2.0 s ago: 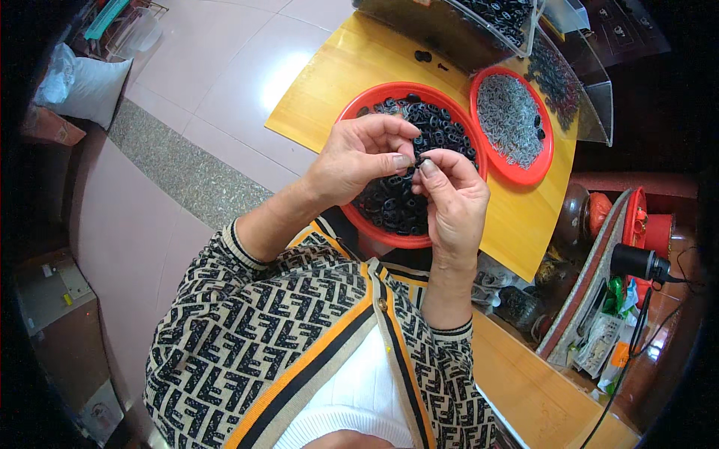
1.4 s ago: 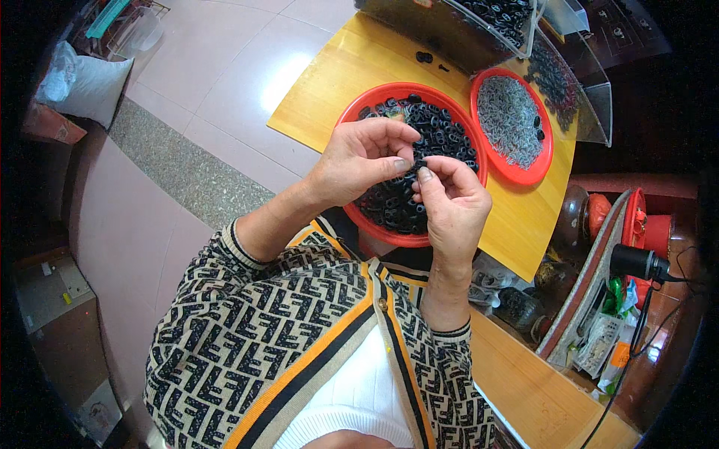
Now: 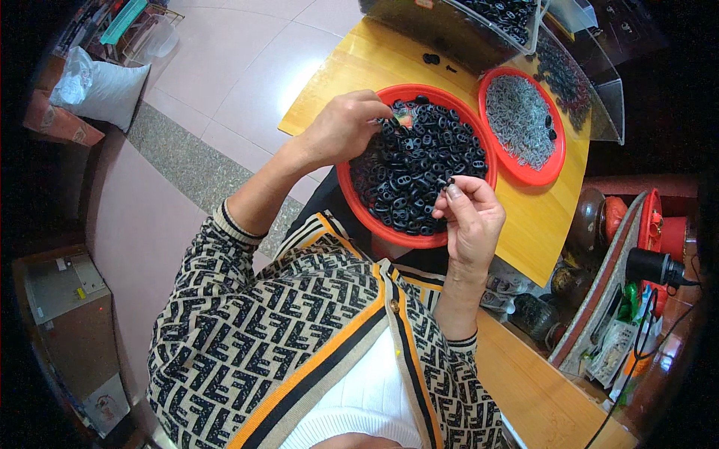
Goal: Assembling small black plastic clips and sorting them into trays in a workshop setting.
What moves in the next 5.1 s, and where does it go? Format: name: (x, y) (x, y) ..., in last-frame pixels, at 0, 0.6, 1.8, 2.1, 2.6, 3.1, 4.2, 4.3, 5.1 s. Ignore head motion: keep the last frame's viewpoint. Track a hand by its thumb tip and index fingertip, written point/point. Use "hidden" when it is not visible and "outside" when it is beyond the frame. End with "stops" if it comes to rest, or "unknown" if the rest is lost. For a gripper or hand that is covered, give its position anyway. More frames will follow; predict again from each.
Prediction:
black plastic clip insert: (451, 182) (437, 184) (430, 177) (426, 177) (423, 175) (423, 185) (423, 183) (423, 181) (414, 177)
left hand: (377, 124)/(386, 113) (394, 143)/(398, 131) (405, 179)/(415, 160) (408, 185)/(417, 164) (408, 184)/(418, 164) (413, 190)/(423, 173) (416, 187)/(426, 174) (417, 186)/(427, 172) (406, 185)/(416, 165)
right hand: (455, 188)/(454, 179) (442, 190)/(440, 181) (431, 180)/(432, 175) (428, 180)/(428, 175) (430, 179)/(430, 174) (429, 187)/(428, 177) (426, 184)/(426, 177) (425, 182)/(426, 174) (416, 181)/(417, 174)

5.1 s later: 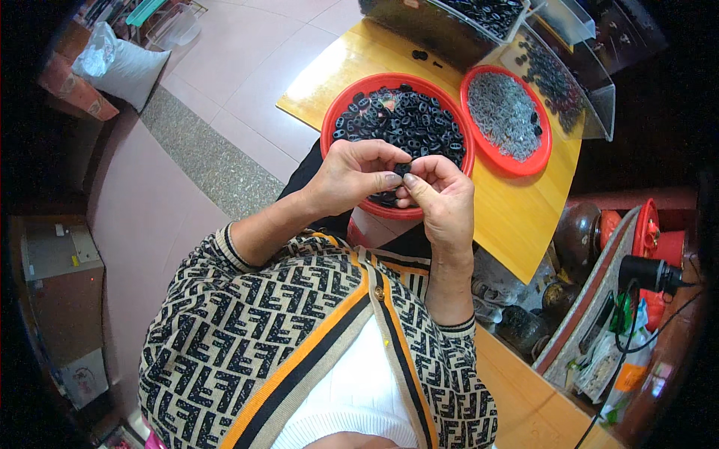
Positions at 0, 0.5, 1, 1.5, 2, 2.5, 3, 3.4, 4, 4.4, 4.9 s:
black plastic clip insert: (406, 172) (405, 179) hidden hidden hidden (444, 334) (437, 156) (428, 177) (422, 177) (423, 173) (415, 173)
black oval clip housing: (401, 169) (396, 173) (405, 167) (416, 159) (430, 149) (407, 151) (414, 163) (419, 186) (404, 173) (395, 165) (393, 168)
left hand: (398, 179)/(408, 160) (391, 181)/(393, 163) (355, 403)/(373, 386) (386, 402)/(428, 345) (419, 162)/(419, 144) (396, 157)/(398, 140) (412, 172)/(415, 159) (412, 190)/(416, 179) (400, 175)/(403, 165) (390, 163)/(394, 156) (386, 173)/(398, 155)
right hand: (407, 176)/(409, 169) (408, 187)/(416, 167) (449, 419)/(505, 371) (475, 377)/(515, 311) (432, 215)/(464, 182) (486, 339)/(464, 312) (450, 156)/(447, 151) (440, 166)/(431, 160) (434, 177)/(429, 169) (428, 170)/(426, 167) (414, 173)/(416, 172)

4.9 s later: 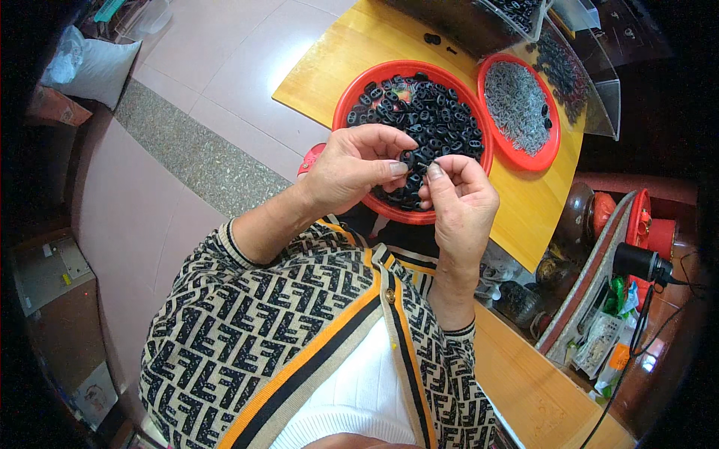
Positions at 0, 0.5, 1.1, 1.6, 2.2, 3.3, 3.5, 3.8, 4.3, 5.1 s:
black plastic clip insert: (431, 166) (420, 166) (420, 179) (416, 169) (418, 160) hidden hidden hidden hidden hidden
black oval clip housing: (409, 161) (411, 163) (413, 175) (412, 167) (413, 159) hidden hidden hidden hidden hidden
black plastic clip insert: hidden hidden hidden hidden hidden hidden hidden hidden (400, 98) (440, 164)
left hand: (401, 166)/(413, 146) (404, 173)/(414, 152) (407, 180)/(419, 164) (410, 174)/(422, 159) (407, 168)/(419, 146) (352, 104)/(359, 89) (352, 104)/(358, 90) (360, 100)/(370, 90) (366, 105)/(374, 102) (388, 106)/(388, 102)
right hand: (431, 167)/(433, 165) (420, 167)/(421, 166) (427, 179)/(422, 168) (423, 170)/(418, 161) (423, 160)/(420, 158) (402, 114)/(401, 109) (399, 107)/(396, 104) (401, 117)/(393, 107) (418, 108)/(411, 101) (447, 158)/(439, 157)

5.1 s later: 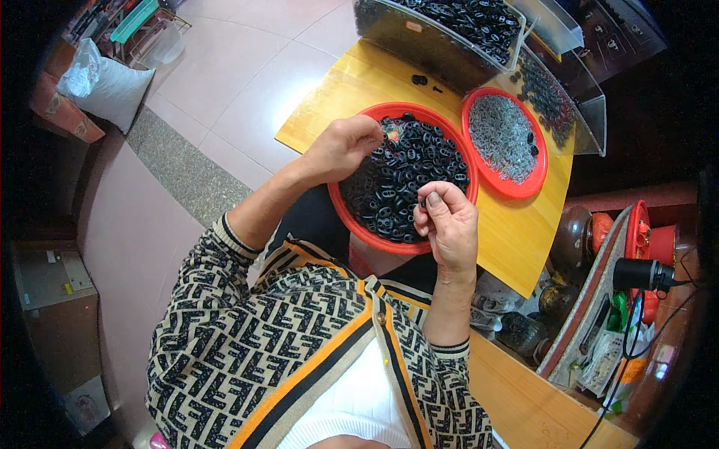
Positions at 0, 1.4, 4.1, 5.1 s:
black plastic clip insert: (425, 199) (395, 169) (431, 165) (432, 166)
left hand: (378, 148)/(379, 144) (388, 170)/(392, 160) (417, 160)/(426, 149) (422, 166)/(431, 153)
right hand: (430, 193)/(424, 192) (399, 170)/(396, 172) (435, 170)/(437, 158) (433, 177)/(435, 167)

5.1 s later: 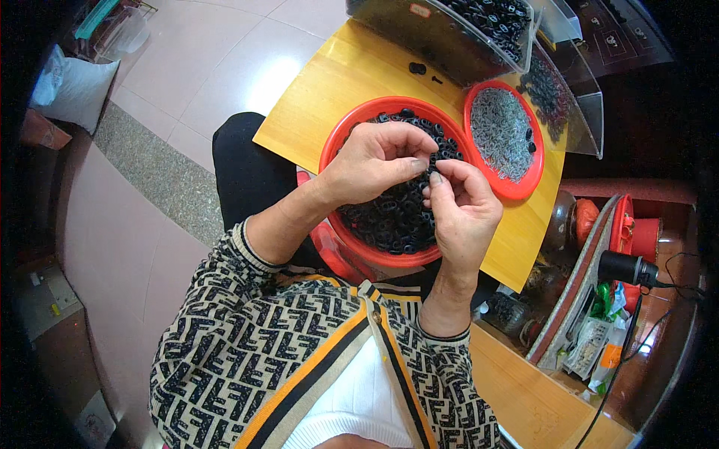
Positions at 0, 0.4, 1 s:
black plastic clip insert: (434, 165) (429, 167) (464, 184)
left hand: (423, 166)/(433, 151) (422, 164)/(430, 153) (386, 170)/(400, 157)
right hand: (434, 177)/(437, 167) (430, 174)/(433, 164) (466, 188)/(468, 179)

